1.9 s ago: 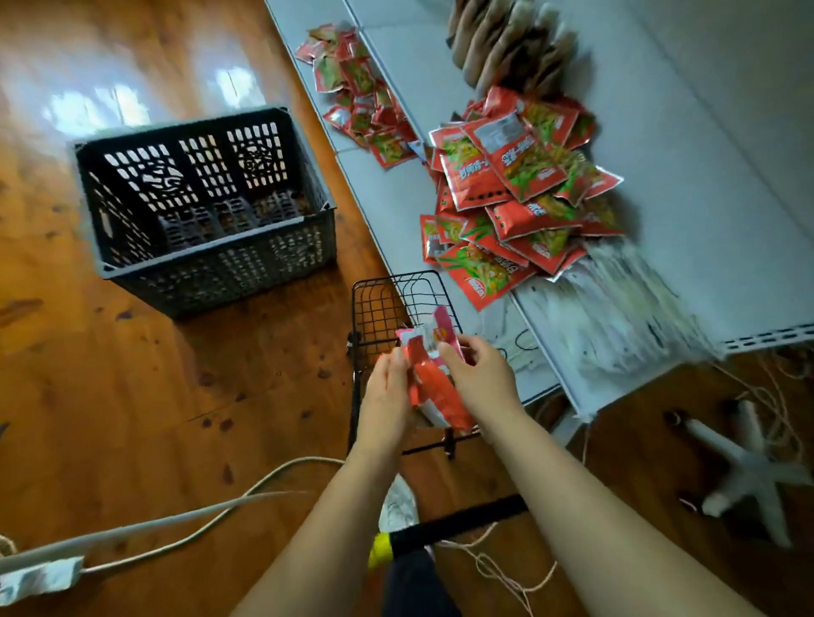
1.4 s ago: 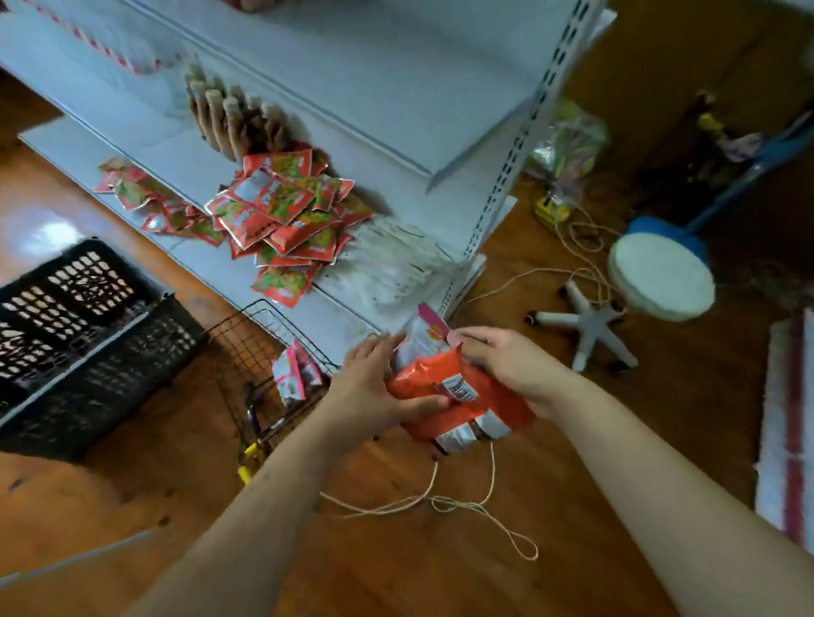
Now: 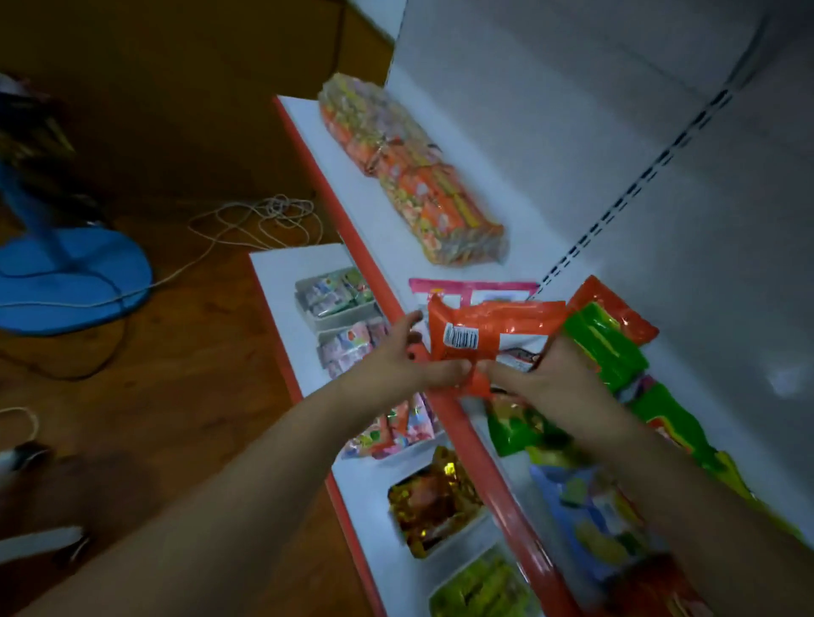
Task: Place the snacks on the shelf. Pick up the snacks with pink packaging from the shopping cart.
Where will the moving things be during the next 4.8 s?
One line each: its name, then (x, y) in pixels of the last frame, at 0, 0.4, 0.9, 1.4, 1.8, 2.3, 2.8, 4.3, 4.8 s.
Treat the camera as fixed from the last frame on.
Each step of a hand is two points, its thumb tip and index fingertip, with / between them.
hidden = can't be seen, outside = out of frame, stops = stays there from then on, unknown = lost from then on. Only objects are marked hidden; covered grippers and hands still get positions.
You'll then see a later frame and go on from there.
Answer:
red chip bag: (493, 338) (536, 314) (538, 306) stops
pink Lay's chip bag: (471, 294) (512, 281) (496, 270) (517, 276) (486, 290) (486, 290) (486, 290) hidden hidden
left hand: (476, 360)/(436, 310) (493, 306)/(483, 265) (499, 322)/(487, 268) (503, 327)/(498, 286) (232, 331)/(201, 284) unknown
right hand: (473, 366)/(485, 319) (568, 331)/(526, 274) (527, 316)/(522, 270) (556, 304)/(550, 253) (295, 317)/(294, 260) unknown

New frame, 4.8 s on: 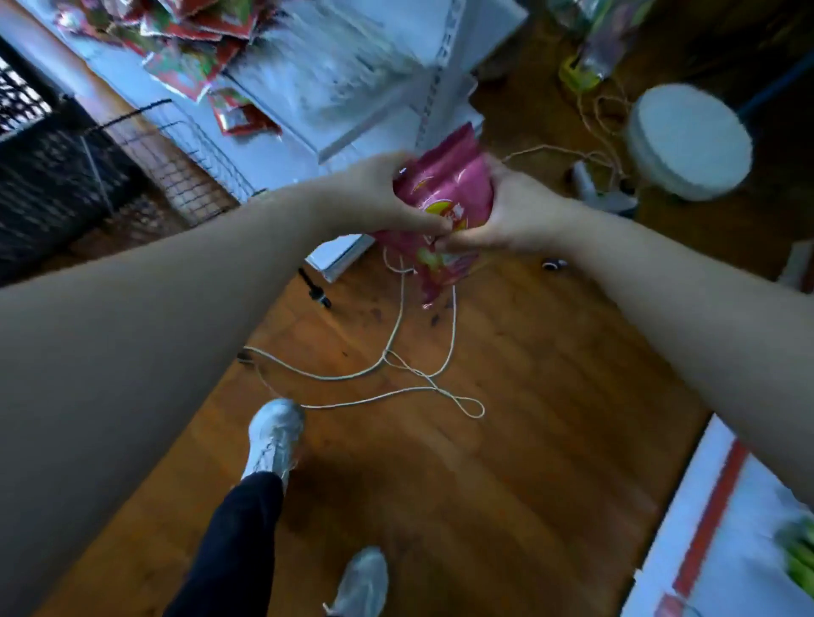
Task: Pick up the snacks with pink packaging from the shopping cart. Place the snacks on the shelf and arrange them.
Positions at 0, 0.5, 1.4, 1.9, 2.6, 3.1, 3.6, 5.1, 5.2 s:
pair of pink Lay's chip bags: (441, 214) outside outside outside outside outside outside outside outside
right hand: (436, 244)/(447, 176) outside outside outside outside outside outside outside outside

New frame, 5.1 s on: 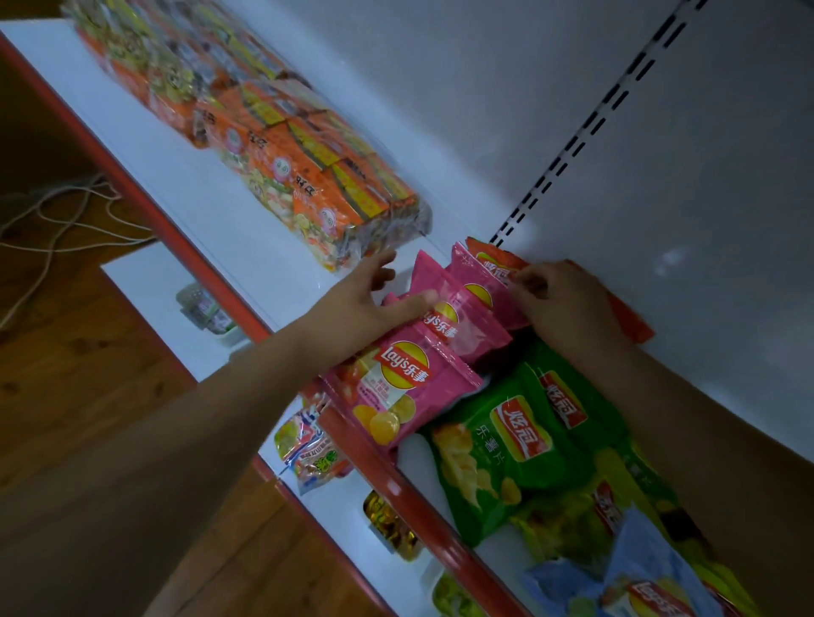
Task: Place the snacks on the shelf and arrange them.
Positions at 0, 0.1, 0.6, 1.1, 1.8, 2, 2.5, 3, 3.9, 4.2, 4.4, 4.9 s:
green chip bag: (502, 445) (502, 445) (502, 445) (525, 406) (498, 426) stops
light blue Lay's chip bag: (636, 579) (636, 579) (636, 579) (636, 579) (617, 576) (588, 526) (603, 555) stops
left hand: (435, 296)/(403, 247) (420, 355)/(399, 259) (443, 335)/(404, 249) (540, 480)/(522, 439) (586, 580)/(606, 589) (564, 540)/(538, 499) outside outside outside outside outside outside
right hand: (510, 281)/(511, 281) (521, 254)/(526, 250) (595, 266)/(600, 292) (583, 384)/(582, 353) (699, 457)/(686, 445) (730, 471)/(723, 448) outside/(745, 603) outside outside outside outside outside

